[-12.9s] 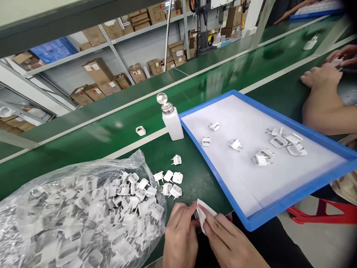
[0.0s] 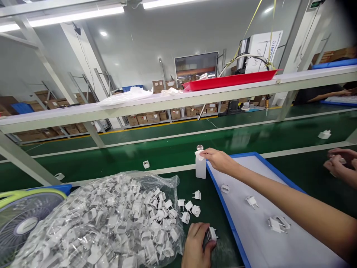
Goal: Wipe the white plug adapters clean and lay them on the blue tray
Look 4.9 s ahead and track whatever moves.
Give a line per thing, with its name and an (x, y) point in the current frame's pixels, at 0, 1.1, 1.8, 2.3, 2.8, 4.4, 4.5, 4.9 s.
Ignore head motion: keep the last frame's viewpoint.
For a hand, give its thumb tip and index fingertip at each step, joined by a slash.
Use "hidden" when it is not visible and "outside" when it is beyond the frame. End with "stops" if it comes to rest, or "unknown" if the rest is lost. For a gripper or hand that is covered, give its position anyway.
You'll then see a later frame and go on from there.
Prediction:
white wiping cloth: (200, 154) (239, 242) (241, 238) (253, 246) (257, 252) (268, 244) (264, 242) (250, 235)
white plug adapter: (211, 234) (227, 233) (235, 237) (240, 238) (238, 231) (244, 234) (243, 233) (244, 239)
left hand: (209, 242)/(212, 225) (220, 241)/(231, 227) (227, 244)/(239, 226) (230, 241)/(239, 224) (243, 236)/(241, 227) (247, 236)/(243, 227) (251, 238)/(243, 225) (251, 237)/(255, 247)
right hand: (202, 159)/(200, 155) (256, 256)/(237, 245) (257, 260)/(239, 237) (252, 235)/(241, 243) outside/(258, 247) (279, 258)/(279, 260) unknown

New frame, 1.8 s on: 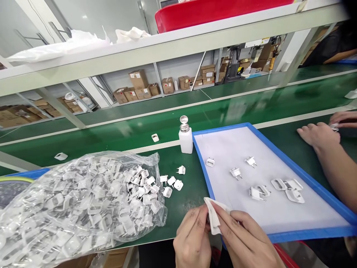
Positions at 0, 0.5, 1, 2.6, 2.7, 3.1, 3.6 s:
white wiping cloth: (215, 214) (225, 224) (227, 231) (241, 221) (238, 220) (223, 216) (248, 197)
white plug adapter: (208, 216) (211, 219) (213, 208) (215, 215) (215, 215) (216, 218) (239, 200)
left hand: (200, 220)/(213, 206) (202, 219)/(211, 206) (217, 213)/(216, 204) (218, 221)/(217, 206) (222, 224)/(218, 204) (223, 220)/(228, 223) (251, 212)/(248, 208)
right hand: (229, 233)/(211, 216) (226, 214)/(213, 221) (235, 243)/(228, 232) (251, 234)/(251, 238) unknown

